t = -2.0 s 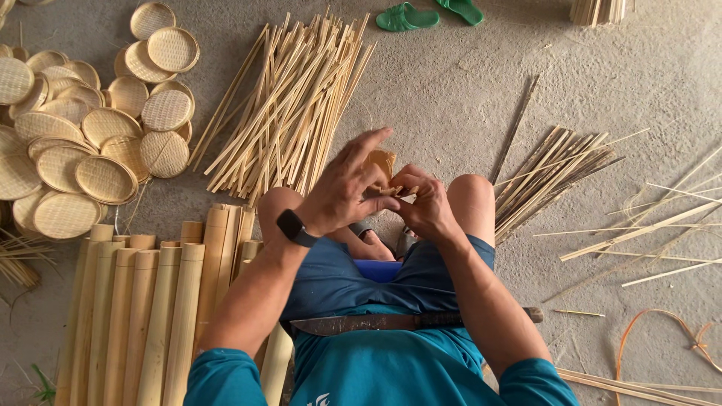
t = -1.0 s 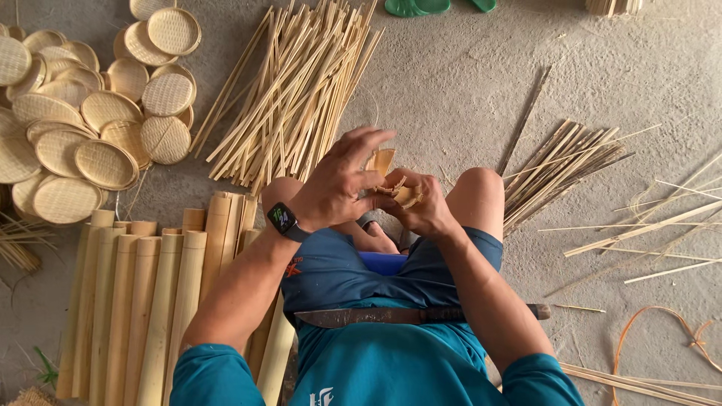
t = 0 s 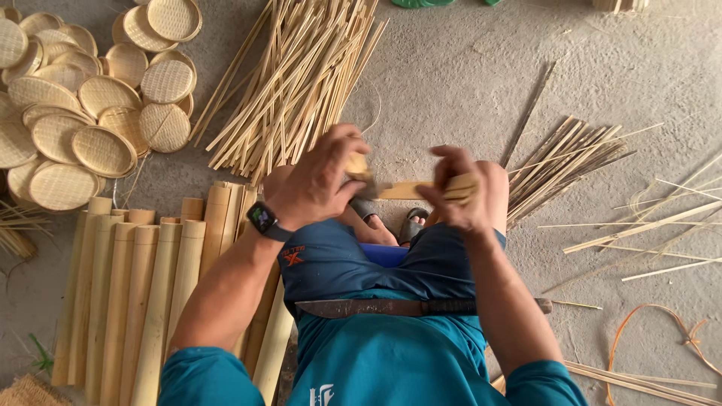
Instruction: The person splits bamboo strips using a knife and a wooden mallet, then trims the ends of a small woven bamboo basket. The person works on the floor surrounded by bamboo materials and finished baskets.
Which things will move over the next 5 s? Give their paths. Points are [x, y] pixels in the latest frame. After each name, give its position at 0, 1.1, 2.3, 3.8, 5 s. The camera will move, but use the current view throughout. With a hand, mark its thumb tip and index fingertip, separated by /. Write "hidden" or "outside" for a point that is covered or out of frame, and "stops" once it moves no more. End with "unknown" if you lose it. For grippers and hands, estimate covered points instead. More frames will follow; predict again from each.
bundle of split bamboo strips: [423, 189] [478, 177] [468, 183] [471, 230] [468, 232]
single thin bamboo strip: hidden [347, 174] [353, 176] [365, 185] [435, 166]
left hand: [365, 182]/[359, 154] [343, 179]/[336, 149] [356, 169]/[348, 163] [360, 156]/[361, 160] [362, 172]/[362, 163]
right hand: [420, 190]/[435, 155] [488, 160]/[512, 149] [481, 172]/[501, 169] [405, 154]/[405, 152] [553, 173]/[550, 164]

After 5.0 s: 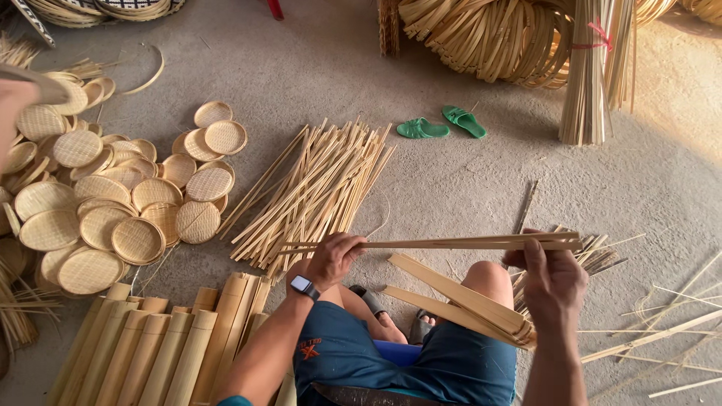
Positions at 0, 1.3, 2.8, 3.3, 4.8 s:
bundle of split bamboo strips: [463, 302] [440, 280] [417, 252] [420, 261] [415, 245]
single thin bamboo strip: [429, 244] [321, 188] stops
left hand: [364, 253]/[365, 244] [439, 290]/[438, 278] [427, 273]/[427, 263] [433, 281]/[436, 262] [410, 251]/[412, 233]
right hand: [526, 247]/[523, 240] [430, 287]/[449, 260] [414, 265]/[422, 243] [413, 270]/[419, 247] [403, 235]/[406, 223]

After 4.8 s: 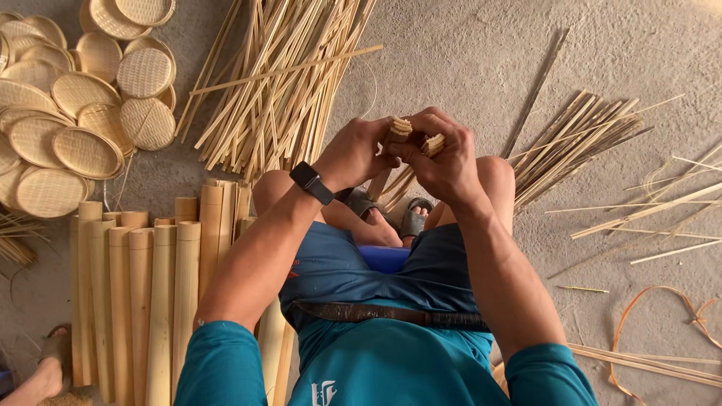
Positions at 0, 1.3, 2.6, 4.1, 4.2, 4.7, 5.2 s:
bundle of split bamboo strips: [406, 158] [457, 170] [438, 169] [433, 164] [434, 162] [423, 139] [465, 144]
left hand: [402, 159]/[405, 136] [259, 107]/[255, 106] [414, 183]/[420, 159] [440, 178]/[446, 161] [440, 174]/[449, 160] [438, 140]/[445, 121] [358, 113]/[352, 104]
right hand: [391, 144]/[395, 127] [491, 138]/[494, 131] [433, 158]/[435, 141] [435, 162]/[444, 141] [437, 157]/[447, 137] [442, 119]/[455, 108] [519, 111]/[536, 111]

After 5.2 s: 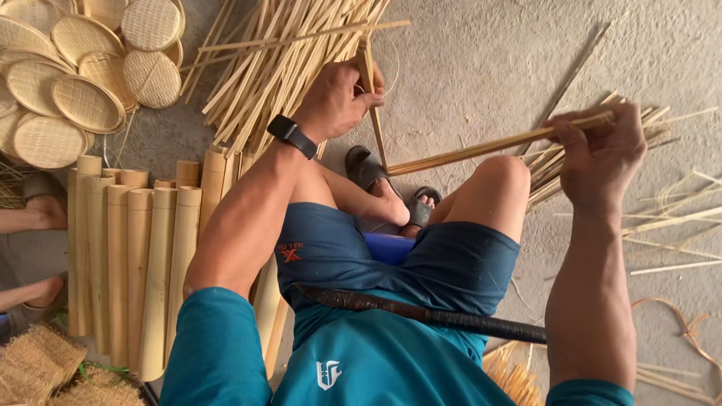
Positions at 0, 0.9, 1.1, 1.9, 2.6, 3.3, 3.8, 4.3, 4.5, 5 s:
bundle of split bamboo strips: [496, 144] [480, 174] [503, 147] outside [317, 1] hidden hidden hidden hidden hidden
long knife with black handle: [420, 314] [420, 314] [420, 314] [420, 314] [420, 314] [420, 314] [386, 277] [414, 272] [456, 285] [499, 322]
hollow bamboo tube: [180, 280] [180, 280] [180, 280] [180, 280] [180, 280] [158, 278] [181, 285] outside [151, 110] [372, 119]
left hand: [383, 96]/[378, 86] [425, 186]/[432, 147] [401, 142]/[388, 96] [352, 173]/[346, 170] [255, 209]/[251, 200] [199, 215]/[184, 189] [223, 219]/[212, 213] outside [168, 137]/outside [390, 141]/[369, 83]
right hand: [560, 115]/[580, 117] [575, 163]/[525, 170] [617, 155]/[578, 178] outside outside [415, 269]/[419, 266] [417, 278]/[428, 273] [411, 270]/[436, 272] [444, 260]/[446, 262] [468, 244]/[483, 187]

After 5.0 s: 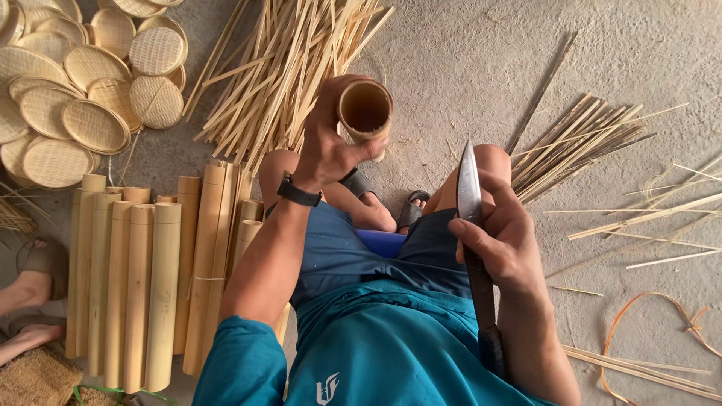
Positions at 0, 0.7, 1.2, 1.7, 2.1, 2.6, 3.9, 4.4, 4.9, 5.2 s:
long knife with black handle: [479, 276] [427, 258] [441, 261] [443, 248] [459, 252] [431, 255] [415, 257] [423, 257] [413, 262] [417, 265]
hollow bamboo tube: [367, 117] [382, 161] [404, 157] [380, 97] [363, 104] [368, 144] [365, 163] [371, 153] [370, 160] [374, 169]
left hand: [384, 141]/[363, 89] [395, 182]/[390, 123] [400, 204]/[403, 149] [401, 133]/[394, 129] [384, 135]/[375, 123] [382, 172]/[374, 160] [369, 188]/[365, 179] [373, 187]/[368, 174] [374, 183]/[370, 176] [380, 200]/[375, 188]
right hand: [457, 226]/[468, 177] [397, 222]/[413, 146] [408, 198]/[407, 183] [408, 187]/[410, 157] [439, 204]/[432, 152] [399, 218]/[413, 146] [385, 219]/[403, 154] [393, 224]/[406, 153] [386, 225]/[410, 149] [394, 236]/[415, 156]

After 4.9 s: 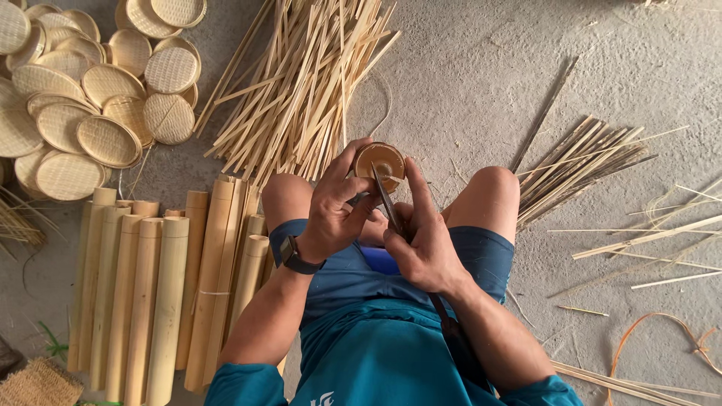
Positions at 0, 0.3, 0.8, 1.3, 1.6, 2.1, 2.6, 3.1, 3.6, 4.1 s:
left hand: [381, 192]/[378, 185] [387, 208]/[383, 196] [381, 199]/[378, 188] [387, 200]/[381, 188] [380, 199]/[377, 187] [378, 197]/[377, 185] [384, 214]/[379, 202] [376, 193]/[374, 186] [379, 198]/[374, 188] [377, 190]/[374, 182]
right hand: [393, 232]/[416, 160] [400, 243]/[421, 166] [400, 234]/[412, 164] [393, 238]/[416, 161] [393, 225]/[405, 159] [398, 237]/[420, 159] [402, 249]/[420, 171] [397, 231]/[409, 165] [390, 235]/[412, 160] [386, 210]/[391, 157]

